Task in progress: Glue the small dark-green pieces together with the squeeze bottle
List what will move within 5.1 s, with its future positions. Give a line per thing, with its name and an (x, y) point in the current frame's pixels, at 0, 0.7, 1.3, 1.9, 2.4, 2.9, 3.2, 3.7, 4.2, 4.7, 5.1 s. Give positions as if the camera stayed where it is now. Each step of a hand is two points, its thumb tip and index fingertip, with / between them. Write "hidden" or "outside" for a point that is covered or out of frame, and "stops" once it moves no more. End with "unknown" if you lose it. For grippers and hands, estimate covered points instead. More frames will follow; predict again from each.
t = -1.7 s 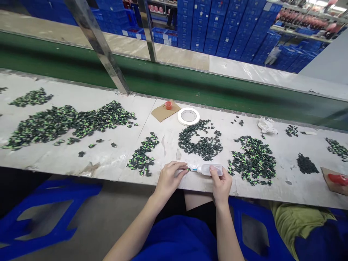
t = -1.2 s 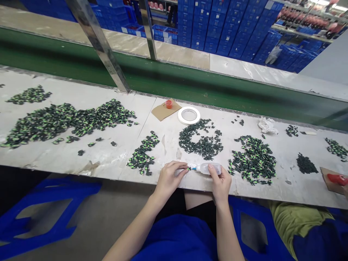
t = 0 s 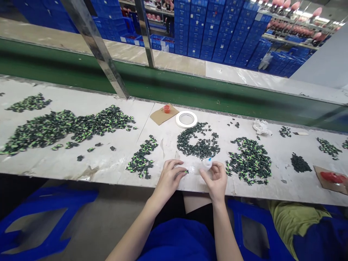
clear squeeze bottle with blue nozzle: (206, 167) (187, 164) (187, 164) (187, 164) (187, 164) (187, 164) (187, 164) (187, 164) (187, 164) (201, 166) (205, 169)
small dark piece with bright green patch: (186, 171) (174, 174) (192, 177) (192, 179) (193, 181) (194, 182) (197, 183) (200, 188) hidden hidden hidden
small dark-green piece: hidden (211, 160) (195, 177) (195, 179) (195, 181) (195, 182) (198, 183) (200, 187) hidden hidden hidden
left hand: (183, 171)/(186, 172) (172, 175)/(173, 174) (188, 178)/(194, 176) (192, 180)/(195, 179) (192, 184)/(195, 176) (192, 183)/(197, 179) (193, 182)/(200, 183) (197, 190)/(206, 184) (152, 165)/(156, 165) (179, 169)/(183, 169) (177, 173)/(179, 169)
right hand: (201, 169)/(209, 164) (212, 159)/(211, 161) (197, 179)/(194, 178) (195, 181)/(192, 181) (195, 185)/(194, 186) (197, 185)/(195, 187) (198, 186)/(195, 187) (201, 188)/(202, 193) (193, 173)/(202, 158) (193, 170)/(200, 167) (206, 167)/(205, 172)

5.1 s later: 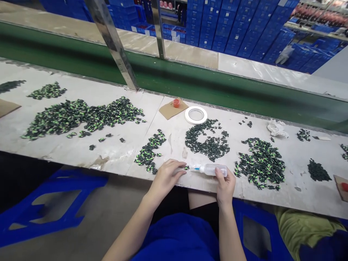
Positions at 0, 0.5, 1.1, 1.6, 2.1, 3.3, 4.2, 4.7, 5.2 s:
clear squeeze bottle with blue nozzle: (214, 170) (208, 167) (207, 168) (208, 168) (201, 165) (199, 163) stops
small dark piece with bright green patch: (187, 167) (188, 168) (187, 168) (188, 168) (187, 168) (202, 176) (207, 181) (207, 185) hidden
small dark-green piece: hidden hidden hidden hidden hidden (206, 176) (209, 181) (209, 185) hidden
left hand: (184, 170)/(187, 166) (185, 169)/(186, 165) (186, 168)/(186, 166) (186, 168)/(186, 166) (186, 170)/(188, 166) (199, 179)/(203, 176) (205, 184)/(212, 181) (206, 187)/(211, 187) (157, 170)/(158, 167)
right hand: (215, 167)/(213, 172) (210, 164)/(209, 172) (209, 164)/(209, 172) (210, 164)/(210, 173) (194, 169)/(204, 160) (208, 177)/(204, 175) (210, 186)/(211, 174) (208, 186)/(209, 179) (225, 168)/(235, 160)

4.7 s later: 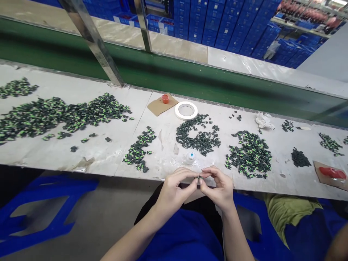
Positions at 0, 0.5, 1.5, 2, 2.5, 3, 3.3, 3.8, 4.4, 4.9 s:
clear squeeze bottle with blue nozzle: (191, 157) (191, 157) (199, 162) (196, 161) (196, 161) (204, 157) (189, 158) stops
small dark piece with bright green patch: hidden (146, 167) (177, 163) (177, 162) (177, 162) (177, 163) (176, 164) (177, 166) (186, 170) (189, 172)
small dark-green piece: hidden hidden hidden hidden hidden hidden hidden (218, 145) (199, 168) (191, 171)
left hand: (198, 180)/(202, 179) (148, 167)/(149, 164) (173, 164)/(176, 161) (174, 163)/(176, 161) (173, 163)/(176, 161) (174, 163)/(176, 161) (174, 167)/(175, 162) (174, 165)/(177, 164) (183, 170)/(186, 169) (187, 172)/(191, 173)
right hand: (199, 179)/(200, 172) (217, 161)/(226, 152) (200, 158)/(200, 165) (197, 158)/(198, 167) (196, 158)/(199, 168) (202, 159)/(206, 158) (181, 164)/(191, 152) (219, 143)/(218, 146) (200, 171)/(196, 165) (192, 174)/(189, 173)

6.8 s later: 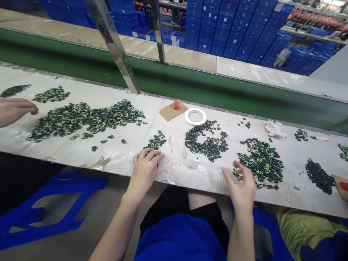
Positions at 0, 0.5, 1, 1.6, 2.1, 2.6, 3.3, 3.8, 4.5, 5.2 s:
clear squeeze bottle with blue nozzle: (195, 162) (199, 166) (207, 171) (206, 172) (206, 171) (207, 171) (195, 162) (188, 159) stops
small dark piece with bright green patch: hidden (179, 163) (186, 168) (187, 168) (187, 167) (187, 167) (173, 164) (175, 166) (201, 175) (201, 180)
small dark-green piece: hidden hidden hidden hidden hidden hidden hidden (218, 156) (207, 173) (204, 179)
left hand: (154, 161)/(166, 158) (175, 163)/(180, 164) (183, 169)/(186, 162) (184, 168)/(185, 166) (185, 167)/(186, 167) (184, 167)/(186, 167) (170, 164)/(173, 164) (171, 168)/(172, 167) (197, 179)/(202, 176) (200, 182)/(203, 179)
right hand: (224, 168)/(232, 161) (193, 170)/(198, 164) (205, 172)/(207, 167) (207, 169)/(206, 178) (208, 168)/(208, 179) (208, 167)/(208, 179) (185, 164)/(193, 153) (221, 157)/(216, 154) (209, 175)/(206, 175) (207, 184)/(204, 184)

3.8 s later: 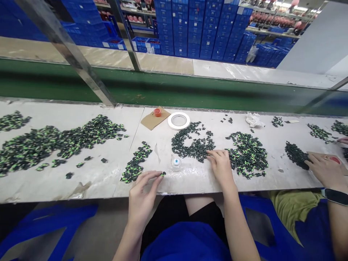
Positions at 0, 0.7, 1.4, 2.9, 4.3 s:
clear squeeze bottle with blue nozzle: (176, 164) (176, 164) (176, 164) (176, 164) (180, 157)
crumpled white tissue: (254, 120) (254, 120) (254, 120) (254, 120) (256, 113)
small dark piece with bright green patch: (164, 173) (190, 177) (191, 183) (203, 195) hidden
small dark-green piece: (207, 154) (196, 174) (194, 181) (203, 194) hidden
left hand: (160, 176)/(161, 175) (187, 182)/(191, 178) (191, 184)/(193, 181) (201, 196)/(205, 196) (187, 163)/(183, 157)
right hand: (210, 155)/(205, 153) (198, 175)/(195, 175) (197, 184)/(194, 186) (205, 197)/(205, 201) (253, 114)/(254, 115)

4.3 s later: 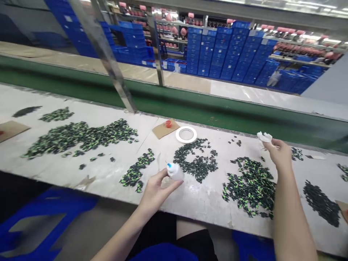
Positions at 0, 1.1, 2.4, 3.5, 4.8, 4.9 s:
clear squeeze bottle with blue nozzle: (176, 173) (193, 179) (198, 185) (195, 175) (175, 192) (174, 193)
crumpled white tissue: (265, 140) (210, 183) (221, 191) (209, 191) (244, 158) (244, 158)
left hand: (181, 180)/(179, 173) (193, 188)/(194, 173) (202, 198)/(203, 186) (194, 179)/(197, 167) (178, 205)/(183, 203) (177, 206)/(182, 204)
right hand: (262, 141)/(263, 142) (211, 180)/(203, 173) (223, 188)/(219, 180) (211, 185)/(206, 182) (257, 213)/(238, 198) (256, 216)/(237, 199)

